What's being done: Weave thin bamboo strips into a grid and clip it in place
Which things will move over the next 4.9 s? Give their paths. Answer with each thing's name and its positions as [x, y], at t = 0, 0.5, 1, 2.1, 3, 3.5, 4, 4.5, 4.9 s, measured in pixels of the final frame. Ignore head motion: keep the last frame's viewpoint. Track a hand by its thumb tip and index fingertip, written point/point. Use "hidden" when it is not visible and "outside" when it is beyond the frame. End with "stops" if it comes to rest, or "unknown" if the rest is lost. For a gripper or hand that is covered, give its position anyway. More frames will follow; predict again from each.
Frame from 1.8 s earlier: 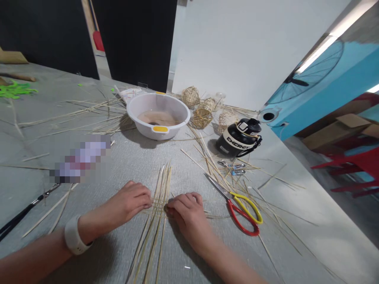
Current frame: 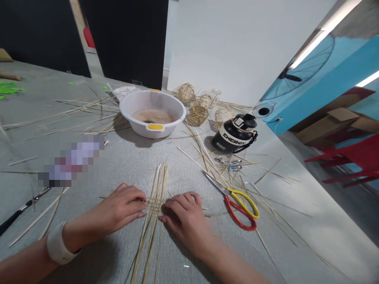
left hand: [143, 212]/[149, 208] [142, 210]/[149, 208] [144, 216]/[155, 203] [143, 217]/[153, 204] [143, 217]/[153, 203] [142, 217]/[152, 203] [141, 216]/[152, 204] [143, 214]/[153, 211] [143, 215]/[154, 212]
right hand: [161, 216]/[164, 211] [162, 215]/[164, 210] [164, 217]/[164, 212] [158, 227]/[154, 210] [169, 218]/[161, 208] [169, 219]/[163, 209] [168, 228]/[161, 219] [163, 214]/[160, 213] [163, 217]/[160, 215]

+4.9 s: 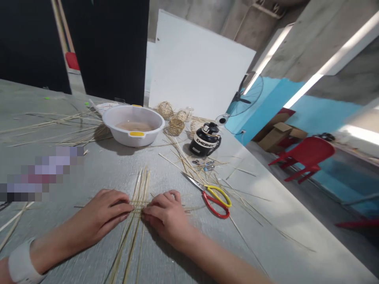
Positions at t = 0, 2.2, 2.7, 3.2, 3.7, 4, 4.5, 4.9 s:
thin bamboo strip: hidden [252, 175] [152, 180] [154, 180] [162, 196] [151, 209] [148, 213] [159, 213]
right hand: [145, 215]/[143, 214] [280, 193]/[270, 192] [181, 190]/[177, 193] [207, 189]/[209, 195] [196, 197]/[192, 195] [166, 212]/[163, 221] [195, 216]/[202, 226] [211, 219]/[217, 227]

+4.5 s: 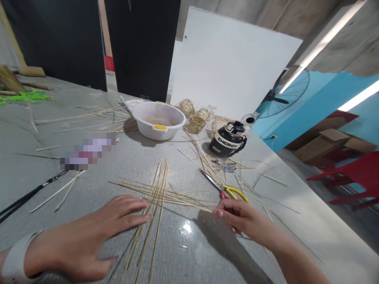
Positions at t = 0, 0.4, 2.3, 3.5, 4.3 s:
thin bamboo strip: [167, 200] [176, 202] hidden [173, 92] [186, 201]
left hand: [109, 245]/[147, 219] [125, 227]/[149, 235] [140, 138]/[148, 131] [138, 136]/[146, 128] [142, 210]/[145, 197]
right hand: [213, 210]/[219, 223] [230, 217]/[235, 228] [167, 106]/[167, 101] [170, 89]/[170, 90] [238, 192]/[232, 196]

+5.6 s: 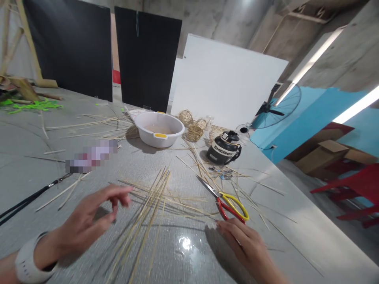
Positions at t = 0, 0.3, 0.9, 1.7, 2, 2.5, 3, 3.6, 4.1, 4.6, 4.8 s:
woven bamboo strip grid: [156, 197] [157, 199] [159, 196] [159, 192] [158, 191] [158, 191] [158, 194] [160, 196] [160, 197] [161, 192] [161, 191]
thin bamboo strip: [181, 215] [180, 218] [170, 219] [169, 207] [170, 207] [171, 205] [172, 215] [173, 218] [174, 219] [174, 215] [174, 214]
left hand: [113, 214]/[132, 192] [149, 220]/[162, 200] [156, 209]/[165, 207] [151, 206]/[161, 202] [149, 205]/[162, 201] [148, 202]/[161, 198] [151, 209]/[155, 208] [153, 211]/[154, 209] [154, 214]/[159, 212] [150, 207]/[159, 201] [149, 206]/[157, 195]
right hand: [227, 230]/[217, 228] [225, 230]/[217, 228] [173, 224]/[174, 232] [172, 207]/[171, 220] [173, 207]/[173, 221] [175, 205]/[174, 217] [170, 214]/[169, 225] [169, 216]/[166, 225] [169, 219]/[165, 226] [170, 212]/[167, 219] [170, 211]/[168, 218]

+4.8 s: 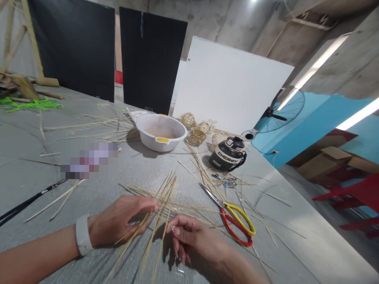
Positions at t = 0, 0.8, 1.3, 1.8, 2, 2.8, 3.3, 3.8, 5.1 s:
woven bamboo strip grid: [162, 205] [163, 210] [162, 211] [162, 208] [164, 211] [160, 212] [158, 215] [153, 215] [155, 216]
thin bamboo strip: [176, 230] [176, 233] [175, 236] [176, 230] [176, 231] [172, 237] [168, 242] [175, 247] [175, 247]
left hand: [148, 221]/[157, 208] [151, 223]/[155, 223] [150, 229]/[154, 226] [151, 227]/[153, 225] [152, 228]/[154, 226] [140, 231]/[145, 235] [154, 223]/[143, 239] [155, 233]/[139, 247] unknown
right hand: [171, 227]/[169, 233] [170, 230]/[169, 238] [167, 233]/[168, 241] [169, 228]/[168, 233] [169, 228]/[166, 233] [163, 234]/[165, 236] [159, 237]/[163, 242] [178, 250]/[180, 259] [164, 245]/[152, 231]

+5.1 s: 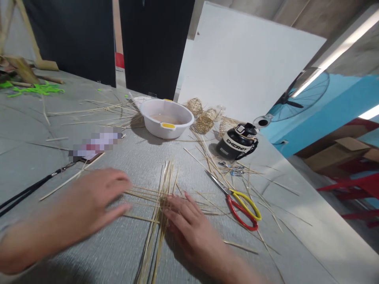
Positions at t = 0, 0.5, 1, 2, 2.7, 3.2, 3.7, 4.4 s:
woven bamboo strip grid: [162, 200] [164, 200] [165, 199] [166, 198] [167, 199] [169, 193] [168, 199] [167, 198]
thin bamboo strip: [184, 230] [172, 220] [173, 216] [176, 213] [173, 214] [178, 207] [174, 212] [169, 207]
right hand: [172, 227]/[160, 213] [171, 223]/[165, 220] [174, 217]/[166, 214] [185, 208]/[185, 215] [183, 211]/[182, 214] unknown

